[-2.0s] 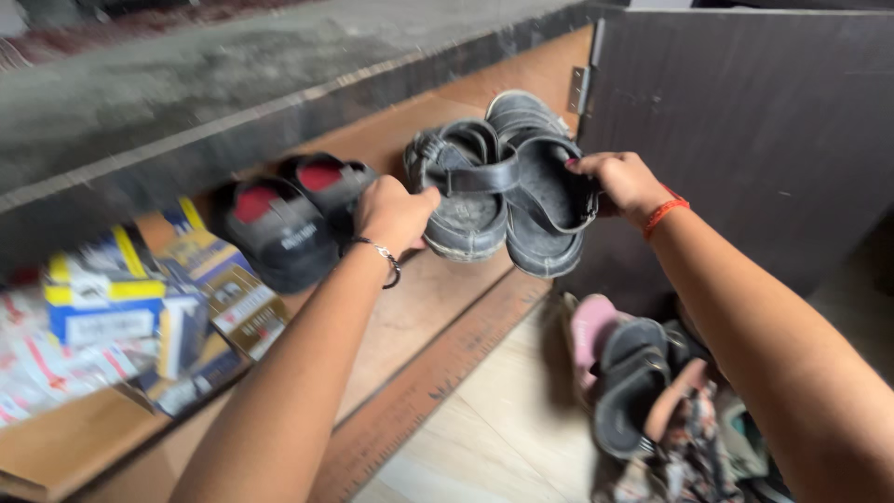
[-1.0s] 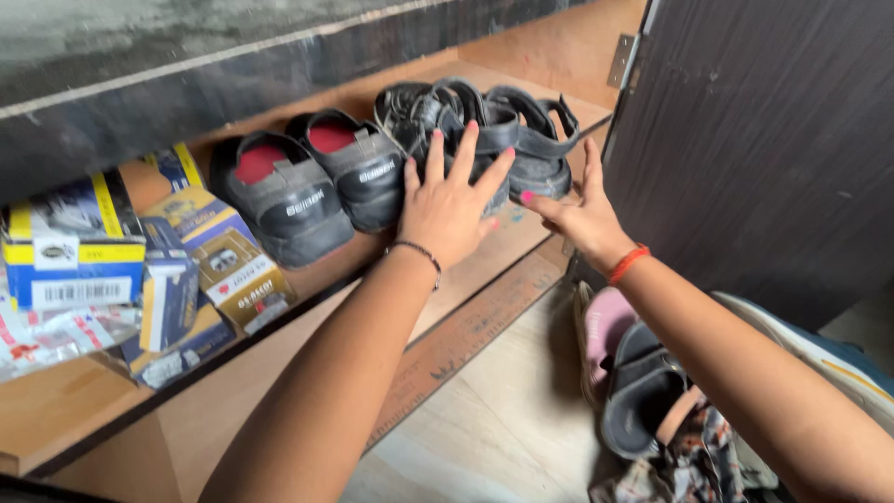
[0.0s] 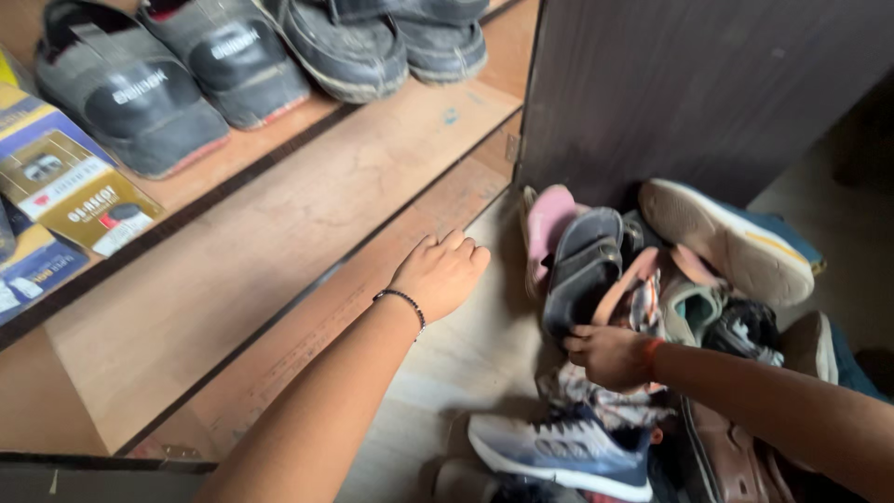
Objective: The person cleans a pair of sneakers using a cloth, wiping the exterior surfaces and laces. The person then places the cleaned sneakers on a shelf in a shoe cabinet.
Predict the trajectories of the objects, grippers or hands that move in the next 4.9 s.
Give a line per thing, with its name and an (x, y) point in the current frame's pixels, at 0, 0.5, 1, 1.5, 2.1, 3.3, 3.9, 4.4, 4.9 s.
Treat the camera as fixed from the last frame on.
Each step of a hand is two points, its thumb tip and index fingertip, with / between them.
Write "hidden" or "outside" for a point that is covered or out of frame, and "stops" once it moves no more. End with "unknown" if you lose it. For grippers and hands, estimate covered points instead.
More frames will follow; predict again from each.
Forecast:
black strap sandal: (339, 34) (339, 34) (339, 34) outside (338, 10) (346, 4) outside outside outside
black strap sandal: (441, 31) (441, 31) (441, 31) (441, 31) (441, 31) outside outside outside outside
plaid cloth: (615, 384) (609, 368) (449, 191) outside outside (475, 117) (457, 105) (449, 102) (442, 100)
left hand: (465, 269)/(465, 265) (447, 265)/(455, 256) (460, 147)/(468, 141) (365, 58)/outside (358, 100)/(347, 32) (398, 94)/(358, 52) (404, 89)/(372, 72) (387, 75)/(347, 20) (391, 68)/(347, 17)
right hand: (604, 373)/(605, 365) (591, 363)/(582, 356) (458, 208)/(461, 90) outside outside (423, 61)/outside (422, 34)/outside (412, 28)/outside (410, 16)/outside

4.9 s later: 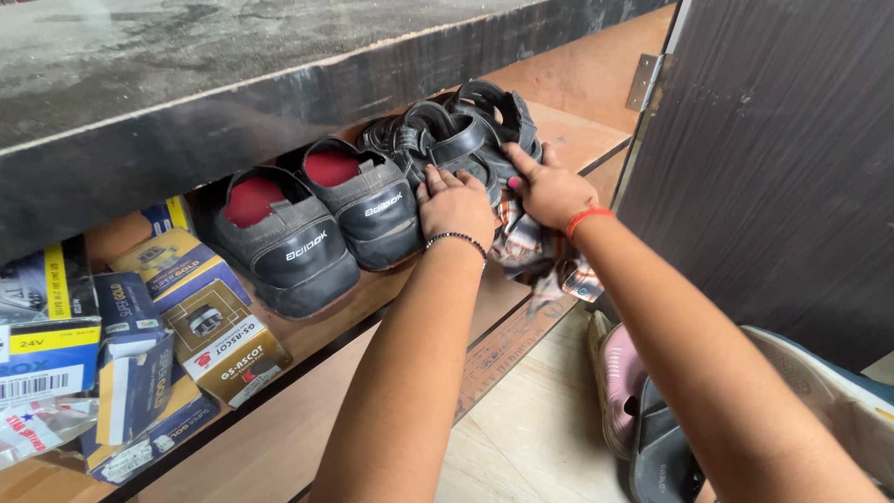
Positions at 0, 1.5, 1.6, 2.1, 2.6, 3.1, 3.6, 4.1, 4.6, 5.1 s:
plaid cloth: (538, 251) (495, 329) (497, 329) (525, 268) (524, 286) (660, 403) (570, 423) (550, 465) (548, 449) (571, 492)
left hand: (491, 218)/(457, 174) (466, 209)/(471, 191) (465, 201)/(477, 171) (454, 203)/(468, 178) (456, 209)/(462, 175) (560, 381)/(542, 313) (559, 410)/(544, 381) (528, 450)/(515, 425) (509, 425)/(514, 393) (549, 453)/(554, 438)
right hand: (515, 180)/(507, 143) (479, 267)/(485, 187) (476, 270)/(485, 184) (535, 197)/(545, 165) (510, 210)/(519, 179) (642, 292)/(652, 311) (571, 338)/(563, 347) (551, 403)/(546, 401) (695, 373)/(716, 365) (640, 478)/(662, 487)

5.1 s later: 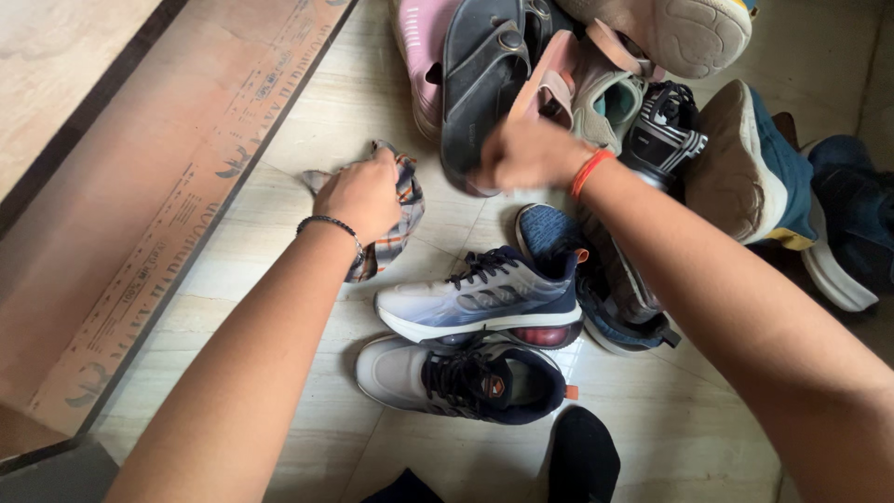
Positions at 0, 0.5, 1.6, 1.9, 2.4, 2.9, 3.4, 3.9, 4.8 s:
plaid cloth: (384, 210) (372, 195) (331, 257) (331, 257) (331, 257) (331, 257) (331, 257) (412, 226) (425, 240)
grey and navy sneaker: (481, 299) (475, 295) (347, 193) (347, 193) (339, 208) (349, 198) (339, 199) (360, 264) (360, 264)
grey and navy sneaker: (461, 377) (461, 377) (471, 370) (424, 328) (306, 285) (314, 278) stops
left hand: (382, 191)/(386, 174) (377, 223)/(378, 201) (313, 266)/(309, 244) (265, 257)/(268, 242) (262, 259)/(247, 249) (353, 281)/(285, 237) (297, 282)/(291, 237) (302, 262)/(304, 244) (302, 228)/(292, 206)
right hand: (478, 181)/(502, 183) (483, 275)/(494, 262) (491, 368)/(470, 343) (425, 316)/(442, 301) (339, 204)/(348, 167) (381, 241)/(371, 154) (412, 205)/(419, 204) (439, 190)/(430, 193) (430, 208)/(439, 209)

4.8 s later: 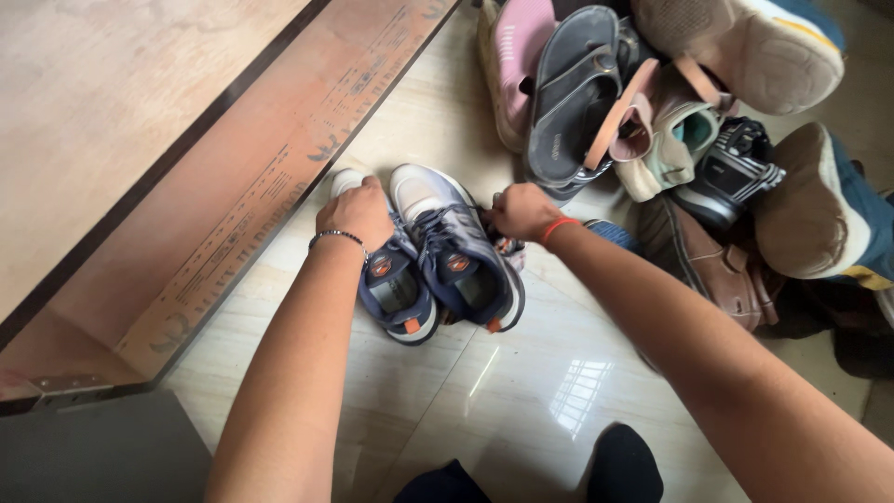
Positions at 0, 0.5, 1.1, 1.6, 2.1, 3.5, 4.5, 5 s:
plaid cloth: (506, 240) (538, 149) (492, 126) (534, 143) (570, 207) (545, 233) (582, 192) (606, 166)
grey and navy sneaker: (383, 258) (384, 242) (419, 286) (419, 286) (419, 286) (386, 258) (402, 181) (432, 187)
left hand: (374, 215)/(366, 193) (379, 218)/(374, 200) (464, 129)/(456, 130) (491, 125)/(475, 88) (498, 187)/(525, 115) (407, 231)/(358, 194) (357, 195)/(344, 188) (387, 176)/(379, 167)
right hand: (492, 215)/(500, 217) (536, 73)/(552, 90) (503, 77)/(487, 80) (527, 142)/(534, 121) (549, 190)/(557, 174) (546, 181)/(552, 159) (623, 56)/(651, 8) (623, 135)/(604, 116)

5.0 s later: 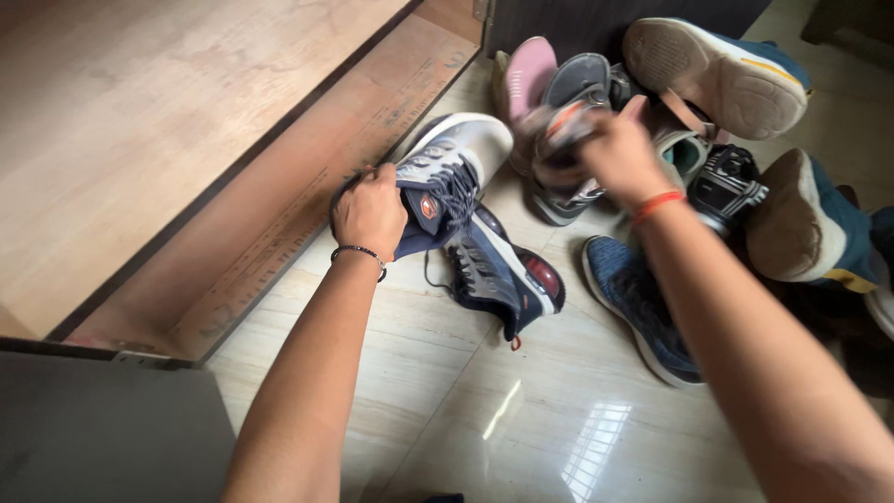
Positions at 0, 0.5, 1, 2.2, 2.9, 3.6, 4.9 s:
plaid cloth: (562, 140) (496, 117) (574, 186) (543, 191) (591, 61) (549, 29) (551, 154)
grey and navy sneaker: (430, 182) (434, 189) (494, 200) (475, 188) outside outside (515, 162)
left hand: (395, 189)/(389, 182) (415, 177)/(420, 157) (462, 179)/(471, 165) (448, 171)/(457, 157) outside (394, 46)/(394, 52) (536, 138)/(495, 114)
right hand: (597, 146)/(580, 133) (485, 144)/(492, 97) (574, 168)/(577, 141) (569, 196)/(538, 165) outside (532, 83)/(539, 48) (535, 142)/(537, 94)

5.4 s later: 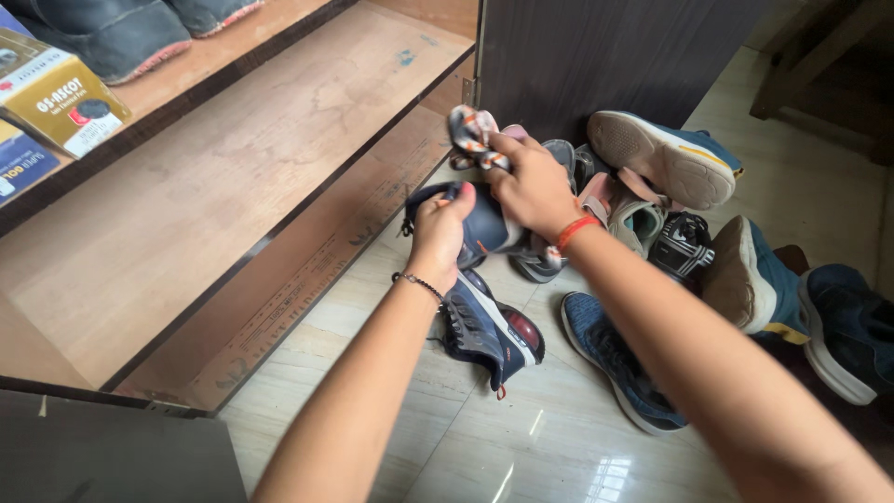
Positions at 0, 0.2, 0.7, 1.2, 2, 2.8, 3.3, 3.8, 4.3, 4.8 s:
plaid cloth: (479, 142) (443, 162) (486, 171) (502, 236) (475, 187) (474, 191) (497, 195) (486, 204) (473, 183) (560, 235)
grey and navy sneaker: (468, 221) (431, 237) (448, 220) (466, 206) (434, 242) (436, 228) (458, 234) (460, 253) (462, 222) (458, 228)
left hand: (468, 188)/(474, 203) (427, 192)/(437, 193) (448, 171)/(470, 169) (426, 169)/(445, 177) (431, 179)/(442, 192) (474, 237)/(472, 204) (488, 242)/(489, 219) (471, 198)/(482, 201) (441, 181)/(458, 184) (424, 172)/(441, 187)
right hand: (495, 176)/(484, 144) (472, 215)/(445, 174) (485, 220)/(476, 181) (517, 270)/(500, 241) (498, 249)/(475, 222) (496, 249)/(471, 218) (509, 221)/(486, 194) (501, 242)/(481, 200) (490, 264)/(463, 225) (587, 210)/(571, 198)

